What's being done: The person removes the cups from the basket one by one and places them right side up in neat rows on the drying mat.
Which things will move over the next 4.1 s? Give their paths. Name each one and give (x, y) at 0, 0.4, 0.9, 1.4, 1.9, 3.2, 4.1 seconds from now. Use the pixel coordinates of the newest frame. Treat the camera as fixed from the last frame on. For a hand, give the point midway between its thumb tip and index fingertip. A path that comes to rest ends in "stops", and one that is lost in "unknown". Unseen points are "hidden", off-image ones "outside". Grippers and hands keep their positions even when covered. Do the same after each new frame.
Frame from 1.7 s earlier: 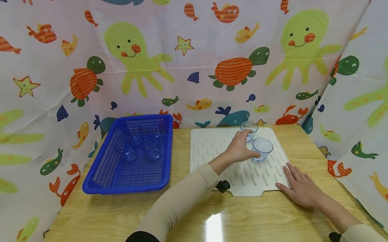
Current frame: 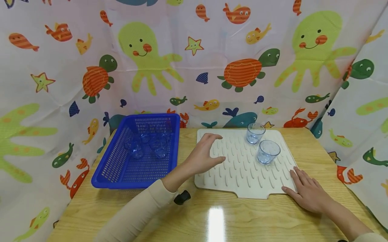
left hand: (225, 147) (215, 147) (192, 138) (176, 130) (164, 131) (163, 142) (165, 140)

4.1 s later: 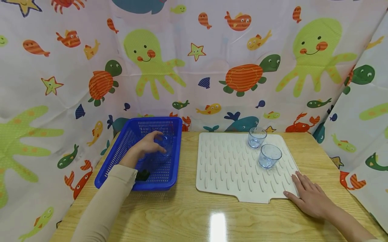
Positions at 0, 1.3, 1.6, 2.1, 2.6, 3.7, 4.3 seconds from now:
clear blue-tinted glass cup: (162, 145) (167, 135) (168, 134) (177, 131) (188, 130) (207, 132) (217, 133)
left hand: (167, 142) (172, 133) (173, 131) (183, 127) (193, 126) (211, 128) (221, 129)

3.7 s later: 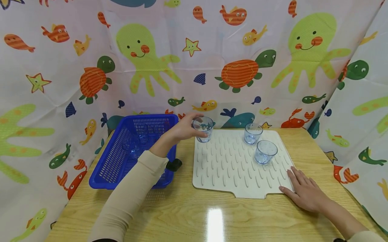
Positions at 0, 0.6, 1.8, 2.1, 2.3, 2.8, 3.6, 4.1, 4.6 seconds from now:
clear blue-tinted glass cup: (203, 129) (213, 130) (228, 126) (229, 126) (229, 129) (229, 134) stops
left hand: (207, 125) (217, 126) (229, 123) (231, 123) (231, 125) (231, 129) (232, 129) (229, 127) (227, 128)

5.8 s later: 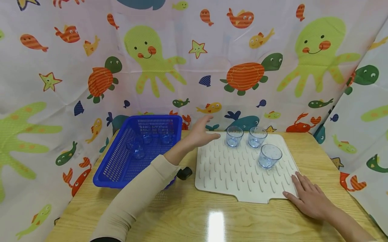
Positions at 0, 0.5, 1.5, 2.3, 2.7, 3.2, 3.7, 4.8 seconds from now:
clear blue-tinted glass cup: (136, 149) (136, 149) (136, 149) (136, 149) (136, 149) (136, 149) (136, 148) (141, 142)
left hand: (218, 125) (209, 128) (168, 125) (141, 129) (138, 134) (140, 139) (140, 142) (146, 137)

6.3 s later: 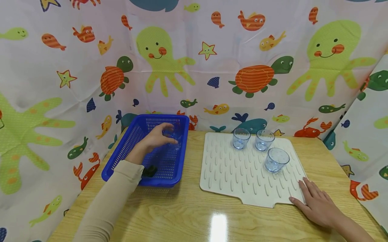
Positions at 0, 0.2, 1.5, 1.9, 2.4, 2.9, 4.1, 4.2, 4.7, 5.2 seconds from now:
clear blue-tinted glass cup: (172, 136) (173, 135) (199, 130) (212, 133) (225, 137) (234, 144) (248, 155) (249, 155) (250, 157) (251, 158)
left hand: (177, 134) (178, 131) (205, 126) (217, 129) (229, 133) (238, 140) (253, 150) (253, 151) stops

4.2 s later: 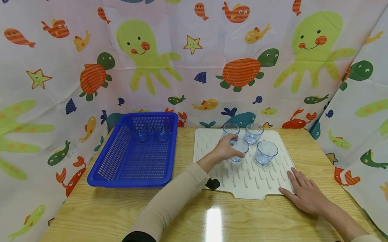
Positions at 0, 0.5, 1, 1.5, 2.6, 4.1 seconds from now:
left hand: (243, 145) (244, 148) (245, 147) (241, 145) (221, 134) (165, 119)

